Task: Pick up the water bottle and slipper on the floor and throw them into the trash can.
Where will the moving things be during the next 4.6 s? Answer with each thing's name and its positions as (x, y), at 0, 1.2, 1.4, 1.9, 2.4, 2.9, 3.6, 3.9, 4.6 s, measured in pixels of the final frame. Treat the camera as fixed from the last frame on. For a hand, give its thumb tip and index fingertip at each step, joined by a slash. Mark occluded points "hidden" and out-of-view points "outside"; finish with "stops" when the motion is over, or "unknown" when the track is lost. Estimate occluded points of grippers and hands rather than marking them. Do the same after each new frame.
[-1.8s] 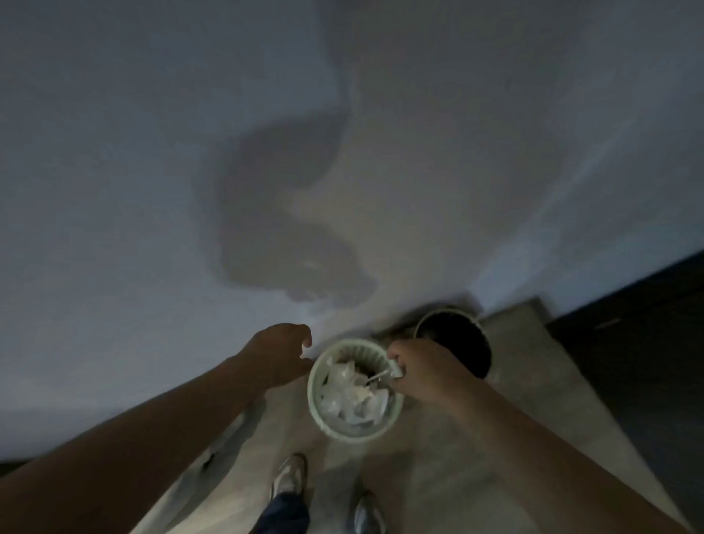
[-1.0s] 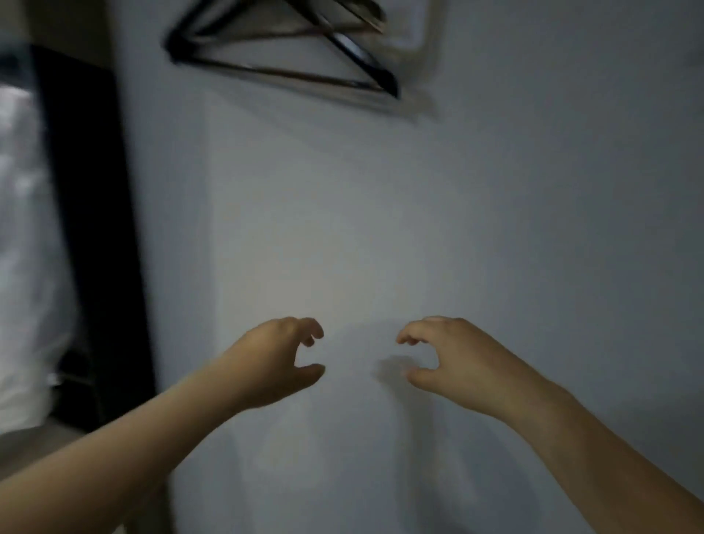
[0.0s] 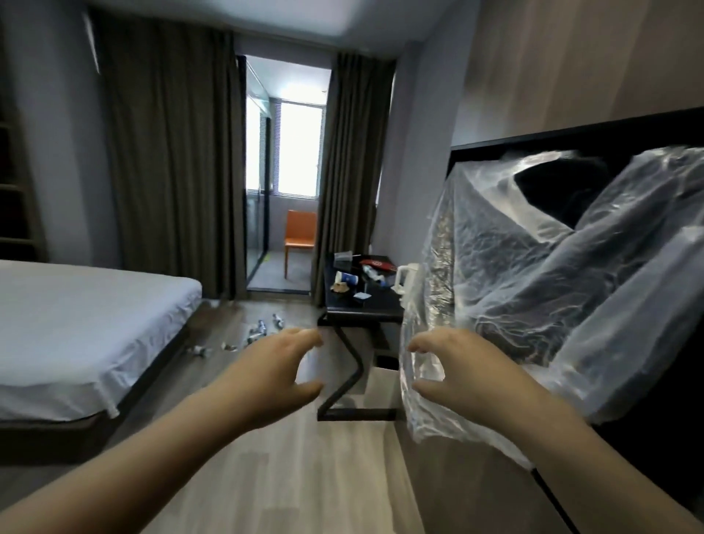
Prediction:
left hand: (328, 376)/(331, 335) (242, 280)/(241, 271) (243, 277)/(241, 269) (250, 259)/(248, 253) (237, 250)/(237, 248) (231, 247)/(231, 246) (251, 248)/(250, 249) (257, 256)/(256, 258) (254, 287)/(253, 288)
right hand: (409, 376)/(398, 346) (283, 276)/(280, 268) (279, 271)/(277, 265) (281, 256)/(278, 252) (267, 250)/(265, 248) (260, 248)/(261, 247) (276, 250)/(276, 251) (280, 259)/(281, 261) (273, 288)/(277, 289)

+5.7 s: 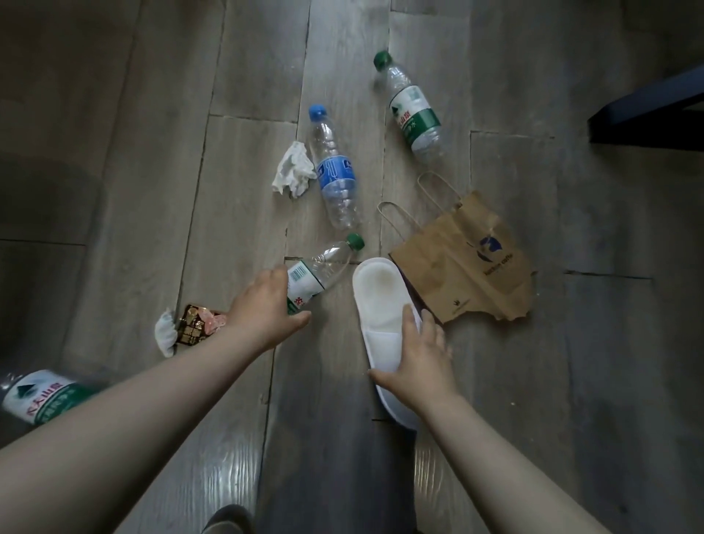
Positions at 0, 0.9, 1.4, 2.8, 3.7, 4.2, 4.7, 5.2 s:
white disposable slipper: (387, 336) (421, 348) outside hidden hidden hidden hidden hidden
green-label water bottle: (306, 281) (307, 302) (319, 297) hidden hidden hidden hidden hidden
left hand: (311, 311)/(289, 272) (303, 331)/(289, 294) unknown
right hand: (367, 366)/(409, 301) (380, 370)/(438, 285) unknown

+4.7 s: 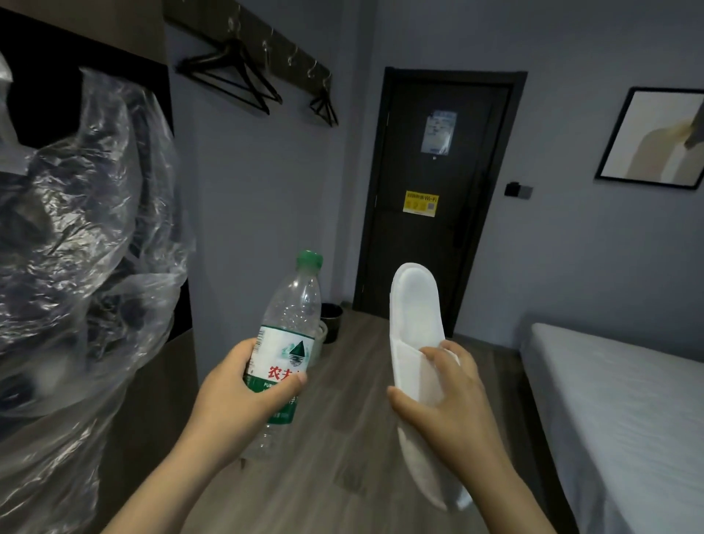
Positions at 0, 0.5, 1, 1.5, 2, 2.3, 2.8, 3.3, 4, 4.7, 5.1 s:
white disposable slipper: (424, 380) (376, 316) (380, 268) (360, 252) (349, 253) (350, 255) (341, 269) (328, 292) (322, 335) (319, 340) (314, 328)
green-label water bottle: (283, 355) (285, 295) (317, 258) (306, 242) (304, 243) (309, 243) (308, 249) (304, 268) (302, 305) stops
left hand: (301, 378)/(281, 353) (298, 300)/(285, 287) (326, 261)/(318, 250) (313, 244)/(307, 237) (309, 245)/(304, 241) (315, 244)/(308, 242) (313, 252)/(307, 251) (307, 272)/(299, 273) (305, 310)/(296, 312) stops
right hand: (394, 394)/(416, 355) (355, 314)/(371, 297) (366, 263)/(375, 252) (347, 247)/(357, 239) (339, 246)/(347, 238) (342, 247)/(350, 241) (333, 258)/(338, 256) (322, 279)/(324, 280) (317, 319)/(320, 325) (329, 327)/(318, 325) (318, 312)/(319, 315)

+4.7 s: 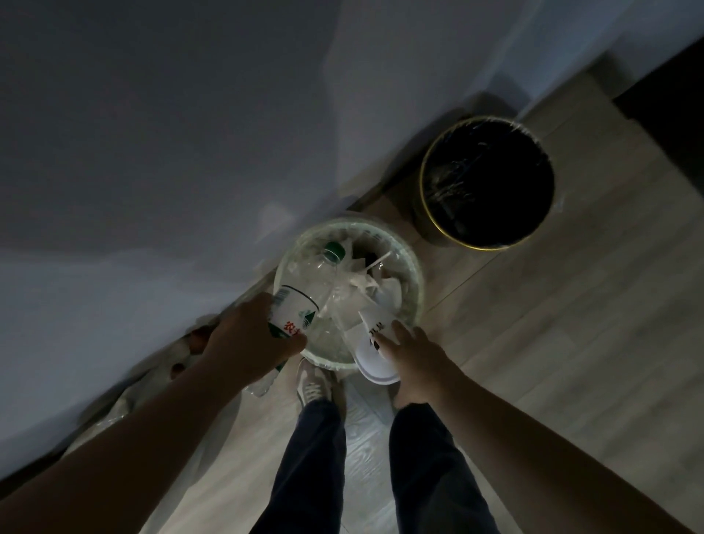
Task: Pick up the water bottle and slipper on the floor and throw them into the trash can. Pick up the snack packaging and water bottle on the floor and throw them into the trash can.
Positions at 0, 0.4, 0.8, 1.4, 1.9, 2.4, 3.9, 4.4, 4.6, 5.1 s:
white disposable slipper: (372, 345) (360, 326) (360, 325) (360, 328) (360, 328) (360, 328) hidden hidden hidden hidden
green-label water bottle: (294, 312) (294, 312) (296, 296) (433, 230) (585, 146) (585, 146) hidden hidden hidden hidden
left hand: (305, 333)/(279, 303) (304, 335)/(278, 308) (308, 318)/(279, 288) (444, 257)/(410, 225) (524, 225)/(504, 201) outside/(624, 197) unknown
right hand: (400, 391)/(375, 330) (378, 336)/(385, 334) (374, 337)/(381, 297) (530, 311)/(531, 281) (614, 306)/(612, 270) outside unknown

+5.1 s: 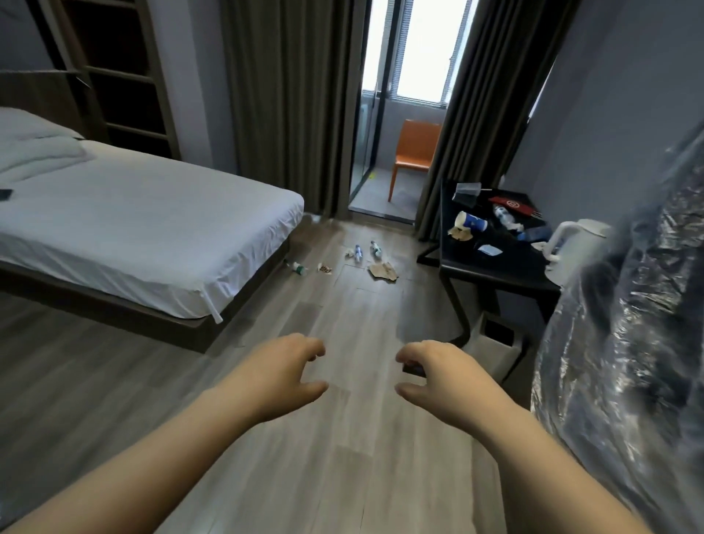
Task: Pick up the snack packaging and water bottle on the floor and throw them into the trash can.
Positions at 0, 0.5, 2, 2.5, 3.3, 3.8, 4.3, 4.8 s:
crumpled white tissue: (350, 255) (350, 255) (350, 255) (350, 255) (350, 255) (350, 255) (349, 254) (335, 265)
left hand: (332, 380)/(329, 350) (326, 276)/(325, 262) (336, 180)/(334, 179) (337, 174)/(335, 174) (328, 192)/(325, 193) (329, 235)/(327, 235) (328, 257)/(327, 256) (323, 260)/(321, 259)
right hand: (394, 381)/(392, 354) (366, 281)/(364, 270) (355, 183)/(356, 183) (358, 174)/(358, 175) (348, 195)/(349, 196) (346, 236)/(347, 235) (346, 253)/(348, 249) (333, 263)/(333, 260)

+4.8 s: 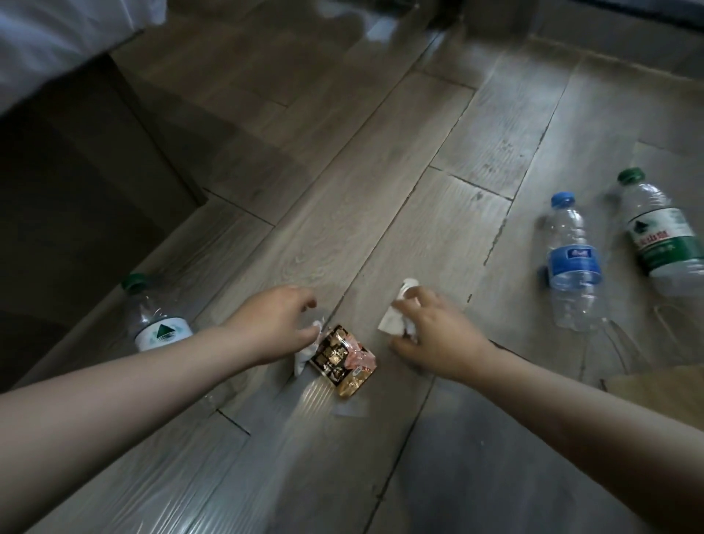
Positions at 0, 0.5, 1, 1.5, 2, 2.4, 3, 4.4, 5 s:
crumpled white tissue: (400, 312) (365, 364) (367, 366) (366, 375) (366, 385) (378, 380) (367, 393) (384, 378) (366, 354)
small white tissue wad: (307, 348) (307, 348) (307, 348) (285, 340) (337, 341) (374, 354) (364, 384) (380, 378) (326, 351)
black and gold snack packet: (343, 361) (343, 361) (323, 376) (304, 386) (312, 400) (304, 402) (304, 402) (304, 402) (300, 383)
left hand: (323, 322)/(318, 300) (278, 335)/(278, 308) (250, 338)/(250, 312) (241, 339)/(241, 312) (236, 342)/(235, 317) (246, 348)/(248, 322) (243, 350)/(242, 327) (237, 349)/(235, 329) (222, 346)/(218, 325)
right hand: (388, 337)/(391, 299) (357, 433)/(350, 322) (346, 406)/(323, 345) (326, 425)/(271, 340) (350, 430)/(333, 338) (341, 423)/(372, 350) (351, 413)/(361, 371) (370, 399)/(380, 395) (290, 400)/(322, 351)

